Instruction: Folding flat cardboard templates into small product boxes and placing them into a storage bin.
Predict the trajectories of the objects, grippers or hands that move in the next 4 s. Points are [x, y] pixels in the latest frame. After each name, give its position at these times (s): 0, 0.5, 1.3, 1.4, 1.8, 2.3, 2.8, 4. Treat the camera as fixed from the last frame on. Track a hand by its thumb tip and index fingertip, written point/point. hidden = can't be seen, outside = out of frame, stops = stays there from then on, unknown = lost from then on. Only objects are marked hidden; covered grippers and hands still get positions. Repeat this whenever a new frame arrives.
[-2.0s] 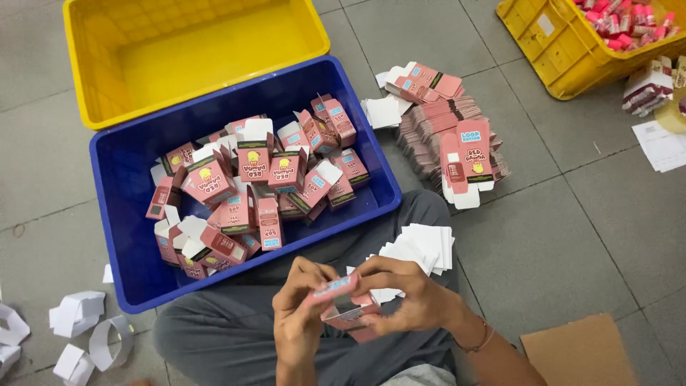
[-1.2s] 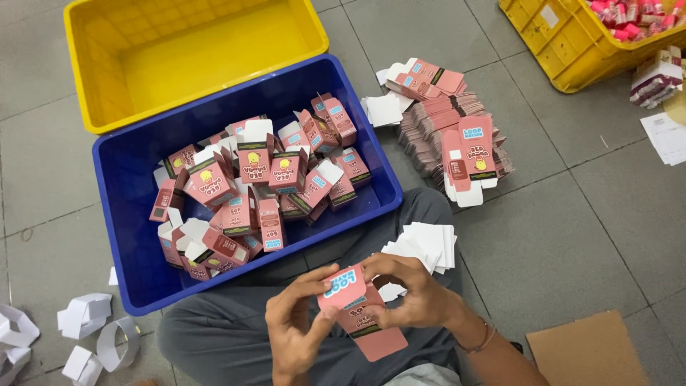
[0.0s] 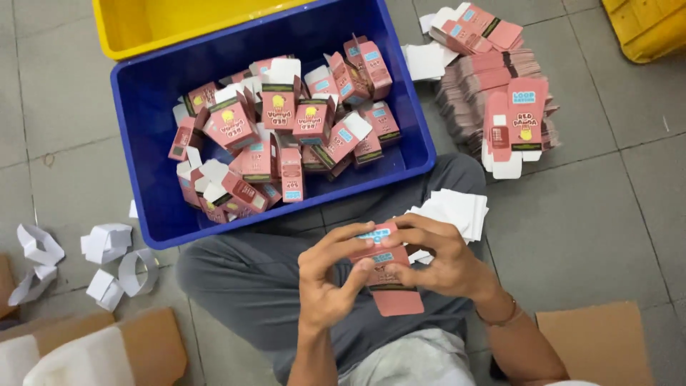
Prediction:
pink Red Panda carton: [386, 268] [394, 298] [393, 291] [388, 290] [383, 284] [391, 279] [382, 263] [455, 251]
left hand: [372, 266]/[372, 248] [383, 290]/[382, 260] [371, 274]/[378, 257] [367, 272]/[373, 254] [361, 269]/[364, 257] [350, 278]/[359, 252] [389, 293]/[378, 259] [407, 290]/[393, 249]
right hand: [392, 274]/[388, 242] [393, 293]/[395, 262] [383, 277]/[384, 253] [381, 276]/[382, 253] [376, 271]/[375, 252] [393, 244]/[389, 225] [432, 308]/[401, 241] [457, 272]/[460, 237]

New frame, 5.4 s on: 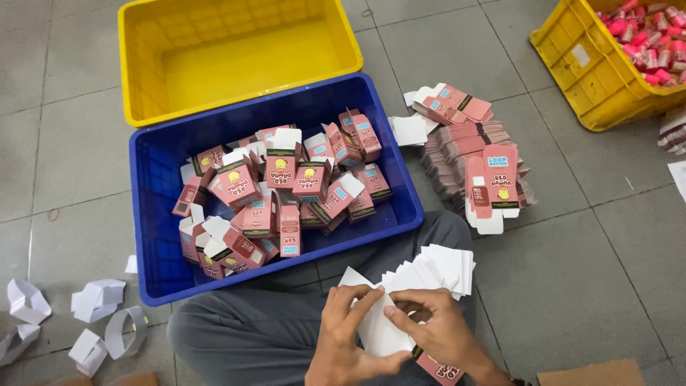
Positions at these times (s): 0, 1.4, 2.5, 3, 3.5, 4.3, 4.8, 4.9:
white cardboard insert: [383, 325] [354, 306] [361, 290] [355, 277] [356, 274] [361, 273] [355, 274] [348, 272]
left hand: [408, 351]/[385, 291] [334, 289]/[344, 283] [350, 287]/[355, 279] [345, 273]/[345, 269] [355, 294]/[344, 271] [347, 278]/[329, 264] [354, 293]/[338, 259] [348, 294]/[329, 260]
right hand: [390, 315]/[386, 304] [376, 277]/[372, 280] [378, 285]/[371, 271] [374, 308]/[372, 276] [367, 298]/[369, 276] [367, 284]/[390, 263] [401, 292]/[404, 248] [413, 295]/[427, 264]

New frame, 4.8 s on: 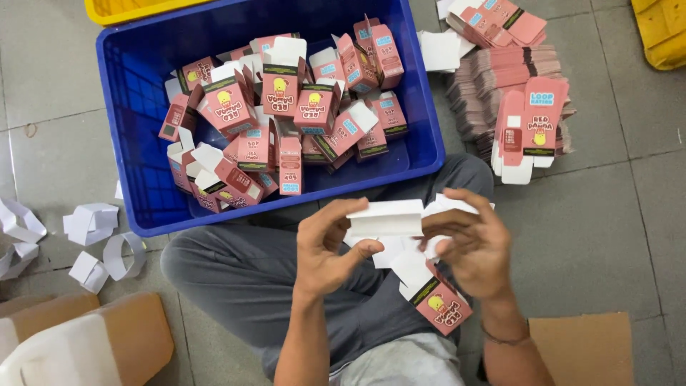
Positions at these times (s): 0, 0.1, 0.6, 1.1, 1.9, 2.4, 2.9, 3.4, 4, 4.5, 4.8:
pink Red Panda carton: [437, 299] [437, 299] [440, 282] [427, 250] [413, 252] [428, 256] [379, 234] [340, 87] [352, 76] stops
white cardboard insert: [385, 219] [376, 216] [355, 225] [357, 260] [414, 266] [427, 265] [381, 244] hidden hidden hidden hidden
pink Red Panda carton: [531, 125] [531, 125] [531, 125] [531, 125] [531, 125] [531, 125] [531, 125] [531, 125] [531, 110] [550, 115] [530, 153]
left hand: [382, 243]/[366, 200] [374, 240]/[355, 198] [355, 247]/[335, 200] [366, 292]/[326, 235] [423, 285]/[427, 260] [424, 307]/[408, 280] [385, 283]/[362, 232] [329, 85]/[315, 80] [419, 147]/[409, 123] [463, 190]/[465, 152] [473, 240]/[464, 179]
right hand: [438, 246]/[447, 189] [447, 244]/[469, 208] [438, 312]/[451, 261] [410, 272]/[440, 226] [387, 297]/[421, 226] [384, 259]/[432, 225] [353, 288]/[402, 206] [458, 218]/[494, 195] [495, 124]/[566, 104] [483, 148]/[582, 106] [445, 194]/[540, 148]

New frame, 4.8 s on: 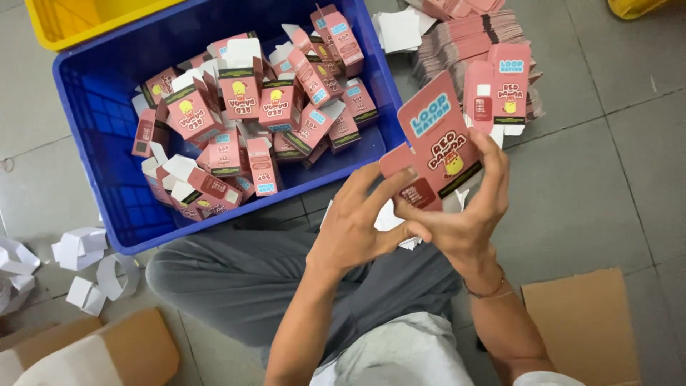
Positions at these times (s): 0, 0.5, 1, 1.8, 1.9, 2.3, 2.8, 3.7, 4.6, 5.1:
pink Red Panda carton: [435, 150] [400, 195] [354, 244] [352, 255] [353, 254] [349, 261] [346, 263] [342, 263] [334, 268] [342, 272]
left hand: [428, 232]/[410, 173] [386, 260]/[364, 233] [355, 263]/[328, 196] [348, 248]/[350, 249] [355, 249]/[348, 247] [344, 243]/[346, 232] [349, 255]/[345, 232] [347, 243]/[355, 227] [346, 245]/[350, 230] [344, 258]/[355, 245]
right hand: [398, 189]/[474, 135] [385, 226]/[436, 166] [391, 263]/[436, 194] [391, 259]/[386, 230] [392, 261]/[386, 234] [379, 257]/[383, 226] [383, 259]/[395, 217] [363, 262]/[372, 226] [351, 265]/[363, 231] [360, 265]/[375, 240]

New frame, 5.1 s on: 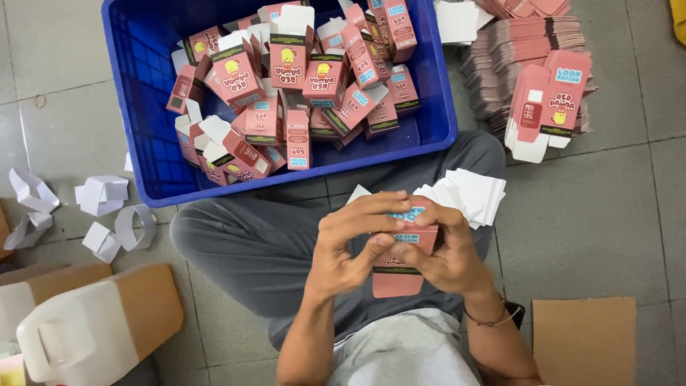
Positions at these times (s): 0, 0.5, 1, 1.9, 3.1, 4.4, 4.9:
pink Red Panda carton: [402, 248] [402, 249] [397, 251] [412, 250] [450, 276] stops
white cardboard insert: [359, 194] [359, 194] [359, 194] [359, 194] [370, 213] [381, 240] [387, 245]
left hand: [397, 235]/[408, 225] [392, 237]/[396, 220] [389, 243]/[395, 226] [391, 199]/[393, 198] [383, 211]/[382, 187] [358, 218]/[363, 221] [372, 237]/[372, 231]
right hand: [396, 248]/[418, 226] [398, 248]/[418, 226] [397, 244]/[415, 229] [418, 259]/[414, 234] [428, 225]/[439, 196] [417, 218]/[412, 219] [409, 238]/[413, 229]

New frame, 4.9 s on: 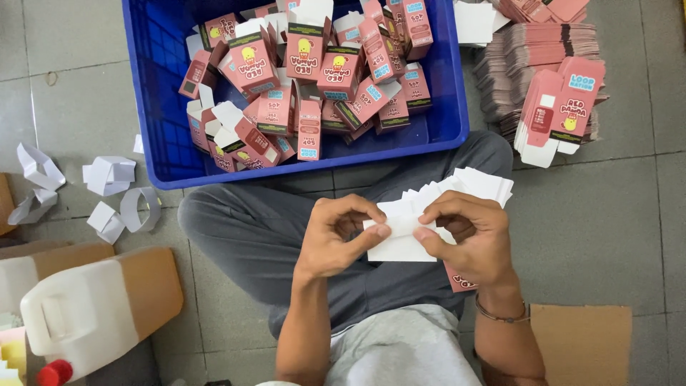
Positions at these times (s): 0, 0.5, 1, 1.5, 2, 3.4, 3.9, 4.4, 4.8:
pink Red Panda carton: [460, 276] [460, 276] [460, 276] [460, 276] [460, 276] [460, 276] [451, 247] [417, 226] [416, 228]
white cardboard insert: [400, 236] [397, 237] [400, 233] [406, 215] [418, 226] [399, 212] [391, 213] [411, 228] [418, 236]
left hand: [381, 230]/[381, 223] [379, 218]/[384, 210] [388, 216]/[391, 211] [391, 258]/[379, 187] [395, 258]/[393, 220] [395, 230]/[385, 192] [392, 231]/[380, 184] [412, 244]/[408, 211] [429, 251]/[425, 235]
right hand: [417, 232]/[422, 223] [419, 233]/[422, 226] [419, 224]/[420, 209] [437, 198]/[439, 176] [451, 199]/[461, 200] [429, 240]/[464, 183] [432, 268]/[458, 231] [393, 237]/[431, 196] [400, 255]/[430, 198]

